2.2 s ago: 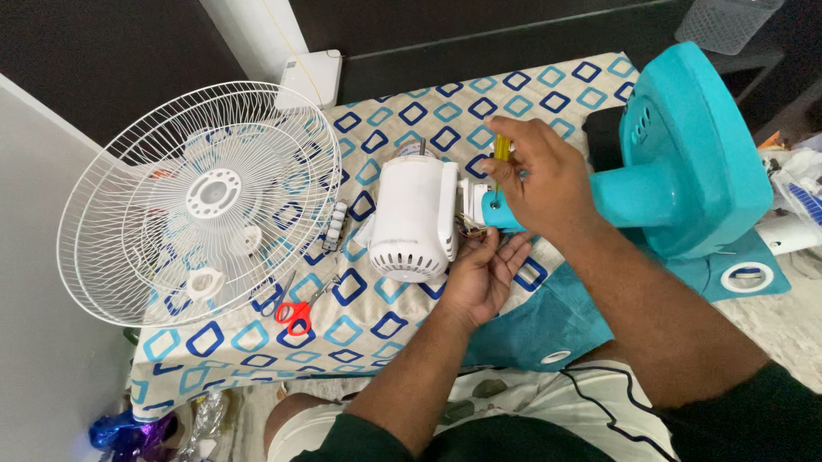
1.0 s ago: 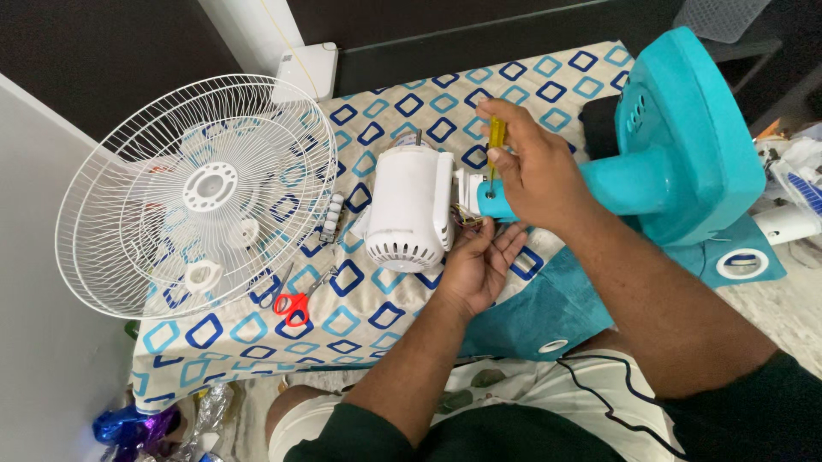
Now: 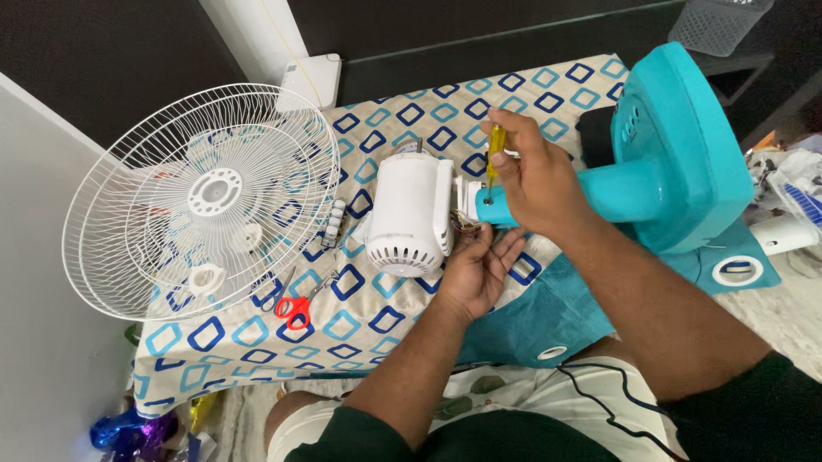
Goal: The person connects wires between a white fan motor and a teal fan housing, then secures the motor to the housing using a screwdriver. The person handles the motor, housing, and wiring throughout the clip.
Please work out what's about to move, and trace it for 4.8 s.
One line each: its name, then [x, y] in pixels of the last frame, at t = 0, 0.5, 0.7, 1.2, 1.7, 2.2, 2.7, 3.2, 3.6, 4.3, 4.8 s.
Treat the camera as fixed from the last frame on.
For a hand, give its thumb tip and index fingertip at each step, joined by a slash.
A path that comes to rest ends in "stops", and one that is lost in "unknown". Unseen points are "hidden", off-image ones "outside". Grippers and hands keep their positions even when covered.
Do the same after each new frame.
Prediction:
right hand: [490, 154]/[501, 118] [490, 153]/[497, 113] [480, 162]/[481, 124] [487, 162]/[492, 121] [475, 168]/[480, 129] [477, 165]/[485, 127] [481, 156]/[494, 114] [487, 158]/[494, 120] [480, 161]/[497, 122] [507, 144]/[508, 114] [496, 157]/[508, 128]

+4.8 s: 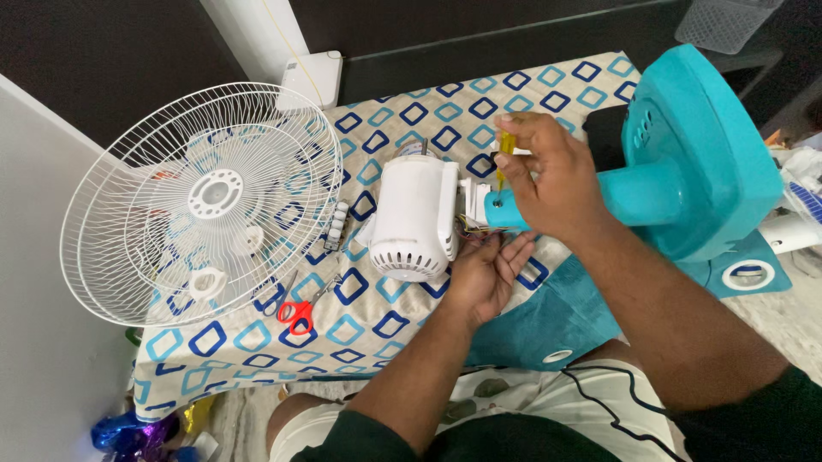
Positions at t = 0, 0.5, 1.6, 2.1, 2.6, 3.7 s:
yellow screwdriver: [503, 158] [505, 161] [502, 154] [517, 151] [515, 153] [532, 152]
teal fan housing: [667, 176] [664, 180] [675, 183] [675, 182] [680, 193] [674, 173]
right hand: [501, 160]/[512, 131] [503, 161]/[518, 132] [489, 165]/[505, 122] [500, 156]/[529, 121] [508, 152]/[518, 120] [529, 158]/[550, 112]

